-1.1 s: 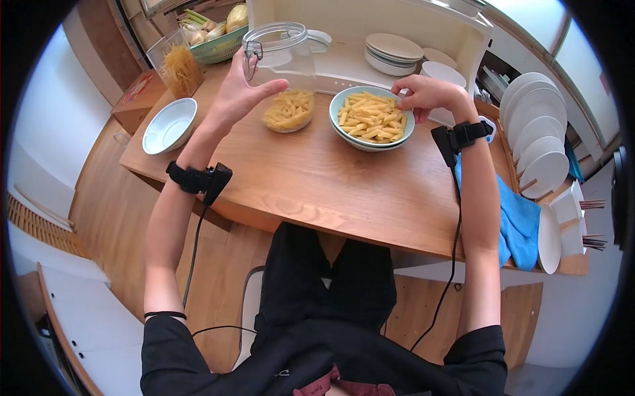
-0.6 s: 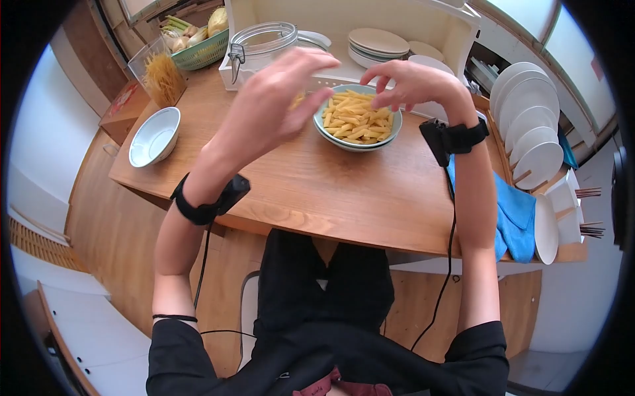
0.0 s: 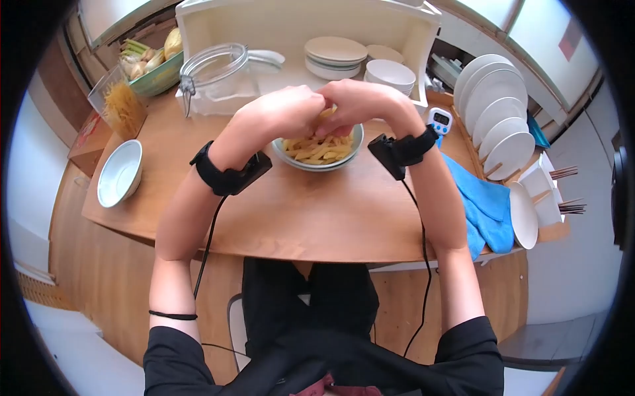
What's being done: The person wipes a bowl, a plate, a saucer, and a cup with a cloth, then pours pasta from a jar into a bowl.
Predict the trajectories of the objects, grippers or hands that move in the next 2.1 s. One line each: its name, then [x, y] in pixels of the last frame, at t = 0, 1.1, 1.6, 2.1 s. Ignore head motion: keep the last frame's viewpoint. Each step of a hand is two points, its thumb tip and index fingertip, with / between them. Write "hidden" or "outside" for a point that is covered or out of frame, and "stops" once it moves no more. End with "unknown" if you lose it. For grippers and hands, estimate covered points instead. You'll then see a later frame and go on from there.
handful of penne pasta: [323, 115] [209, 34] hidden hidden
left hand: [313, 128]/[304, 122] [208, 41]/[210, 27] [210, 60]/[217, 37] [215, 50]/[219, 27]

